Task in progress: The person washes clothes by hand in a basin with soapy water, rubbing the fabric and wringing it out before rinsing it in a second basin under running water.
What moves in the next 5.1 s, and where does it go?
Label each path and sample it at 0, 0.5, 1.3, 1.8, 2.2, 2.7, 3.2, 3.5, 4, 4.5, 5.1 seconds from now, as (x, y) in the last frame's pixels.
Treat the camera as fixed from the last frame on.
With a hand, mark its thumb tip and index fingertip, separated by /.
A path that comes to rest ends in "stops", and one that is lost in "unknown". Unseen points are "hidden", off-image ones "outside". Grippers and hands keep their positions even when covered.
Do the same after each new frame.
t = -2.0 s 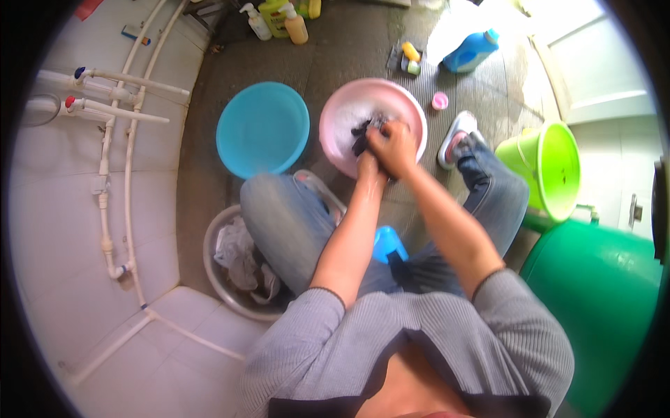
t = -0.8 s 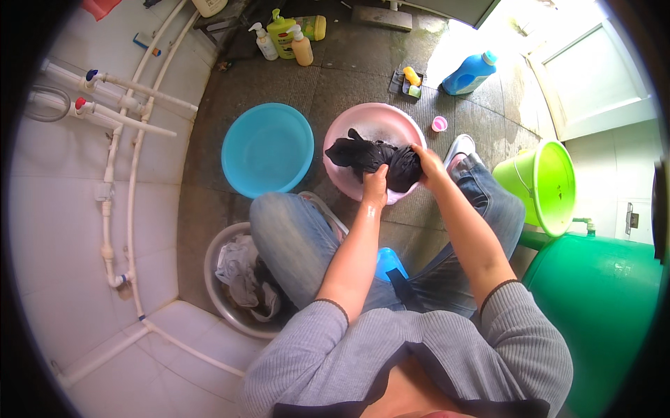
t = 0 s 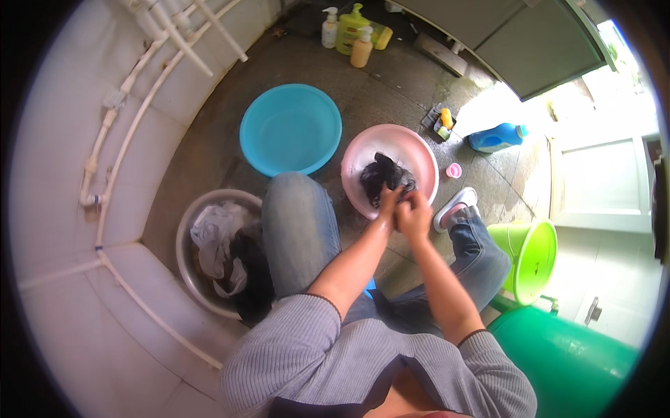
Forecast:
black wet garment: (386, 178) (403, 190) (447, 171) (424, 173) (395, 177) (412, 185) (408, 183) (415, 185) (378, 177) (411, 187) (394, 177)
left hand: (410, 191)/(408, 183) (433, 195)/(426, 186) (435, 166)/(427, 155) (412, 176)/(397, 188) (403, 183)/(411, 185) (409, 195)/(412, 194) (409, 181)/(403, 186) (403, 168)/(393, 173) (401, 187)/(410, 189) (408, 195)/(416, 193) (381, 200)/(359, 182)
right hand: (416, 200)/(419, 197) (447, 185)/(448, 187) (461, 163)/(463, 157) (447, 176)/(450, 160) (401, 213)/(409, 197) (424, 199)/(433, 190) (419, 208)/(429, 174) (431, 193)/(434, 178) (391, 209)/(403, 190) (427, 193)/(433, 187) (415, 179)/(428, 165)

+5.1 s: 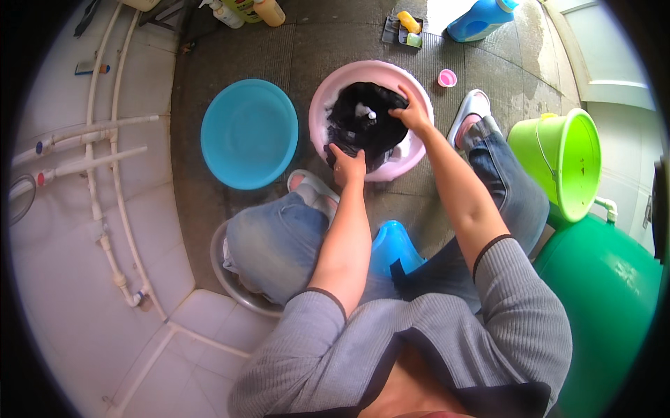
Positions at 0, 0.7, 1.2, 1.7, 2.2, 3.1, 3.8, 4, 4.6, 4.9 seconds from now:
black wet garment: (365, 122) (363, 129) (363, 114) (387, 134) (372, 123) (377, 112) (357, 125) (393, 131) (380, 135) (366, 125)
left hand: (363, 155)/(332, 147) (381, 138)/(369, 129) (359, 117)/(374, 116) (381, 137)/(389, 131) (368, 137)/(381, 132) (335, 119)/(357, 124) (372, 133)/(379, 121) (395, 139)/(396, 126) (377, 135)/(353, 111) (361, 127)/(384, 130)
right hand: (389, 112)/(397, 87) (394, 140)/(394, 134) (385, 122)/(382, 102) (391, 124)/(397, 118) (379, 134)/(388, 139) (401, 118)/(407, 103) (378, 139)/(388, 129) (405, 120)/(421, 119) (409, 123)/(395, 139) (390, 143)/(397, 130)

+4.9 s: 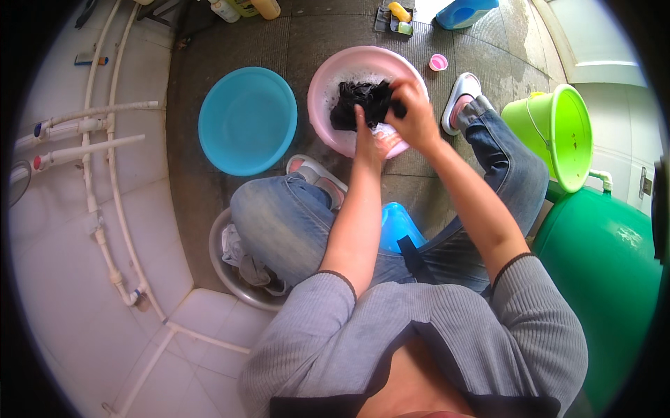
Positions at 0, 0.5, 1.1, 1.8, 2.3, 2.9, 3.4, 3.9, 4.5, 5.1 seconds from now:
black wet garment: (365, 102) (368, 112) (393, 113) (351, 107) (379, 120) (391, 116) (367, 102) (376, 136) (362, 91) (377, 100)
left hand: (360, 107)/(381, 111) (362, 120)/(375, 114) (380, 112)/(389, 104) (389, 88)/(381, 93) (356, 108)/(390, 105) (385, 121)/(386, 116) (352, 107)/(330, 102) (370, 123)/(357, 113) (346, 85)/(365, 90) (357, 112)/(370, 103)
right hand: (391, 114)/(396, 102) (372, 132)/(373, 123) (403, 83)/(410, 75) (393, 124)/(404, 81) (378, 172)/(366, 146) (388, 100)/(400, 101) (392, 79)/(403, 73) (379, 110)/(373, 108) (373, 100)/(373, 76) (361, 109)/(366, 109)

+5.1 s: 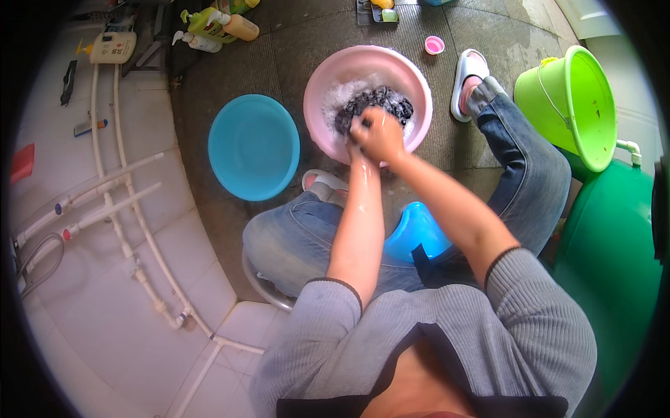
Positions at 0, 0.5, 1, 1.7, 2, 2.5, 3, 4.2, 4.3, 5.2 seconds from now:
black wet garment: (373, 107) (380, 118) (366, 113) (374, 117) (375, 115) (370, 113) (361, 136) (383, 102) (382, 102) (350, 124)
left hand: (356, 122)/(368, 110) (360, 117)/(370, 107) (349, 117)/(381, 110) (381, 118)/(387, 106) (380, 120)/(391, 113) (377, 115)/(377, 107) (358, 121)/(374, 111) (392, 119)/(386, 96) (392, 120)/(388, 97) (377, 112)/(386, 102)
right hand: (355, 123)/(362, 120) (388, 93)/(389, 92) (376, 141)/(371, 135) (377, 103)/(386, 100) (382, 106)/(392, 107) (400, 109)/(381, 117) (367, 163)/(372, 134) (393, 110)/(376, 87) (387, 109)/(371, 86) (381, 115)/(377, 100)

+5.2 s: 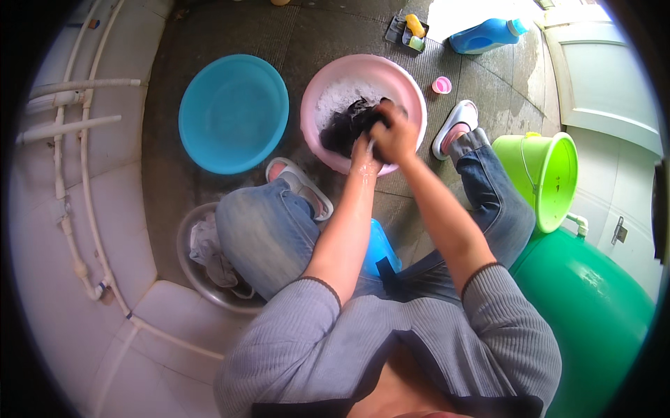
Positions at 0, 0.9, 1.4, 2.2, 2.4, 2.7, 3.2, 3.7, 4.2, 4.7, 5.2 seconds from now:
black wet garment: (352, 124) (350, 126) (372, 106) (375, 108) (365, 103) (368, 131) (370, 129) (359, 123) (351, 127) (373, 110) (374, 111)
left hand: (379, 123)/(388, 118) (341, 131)/(356, 129) (376, 134)/(366, 105) (378, 112)/(364, 99) (348, 109)/(367, 104) (350, 118)/(369, 115) (359, 130)/(366, 125) (346, 130)/(355, 126) (355, 133)/(356, 134) (379, 132)/(372, 105) (377, 125)/(372, 117)
right hand: (389, 128)/(391, 114) (366, 142)/(370, 128) (396, 119)/(389, 94) (389, 105)/(389, 93) (382, 124)/(380, 101) (362, 175)/(356, 161) (389, 118)/(390, 115) (367, 126)/(370, 120) (373, 133)/(375, 127) (396, 113)/(392, 93) (380, 127)/(379, 114)

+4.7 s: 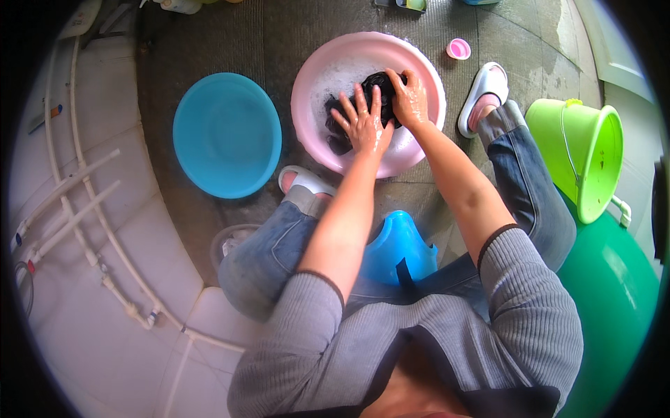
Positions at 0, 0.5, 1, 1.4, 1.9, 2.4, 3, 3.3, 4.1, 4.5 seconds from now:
black wet garment: (372, 96) (370, 103) (368, 111) (392, 124) (349, 126) (373, 127) (372, 105) (377, 107) (380, 112) (387, 89)
left hand: (384, 121)/(368, 92) (385, 107)/(377, 97) (336, 111)/(369, 97) (375, 113)/(387, 104) (348, 127)/(359, 116) (364, 132)/(371, 125) (358, 117)/(321, 118) (372, 126)/(365, 94) (383, 92)/(372, 73) (345, 82)/(341, 63)
right hand: (400, 93)/(390, 71) (389, 107)/(385, 91) (375, 157)/(362, 132) (381, 99)/(396, 94) (361, 131)/(371, 130) (377, 112)/(384, 116) (392, 83)/(399, 71) (393, 99)/(382, 88) (387, 100)/(374, 94) (444, 91)/(436, 54)

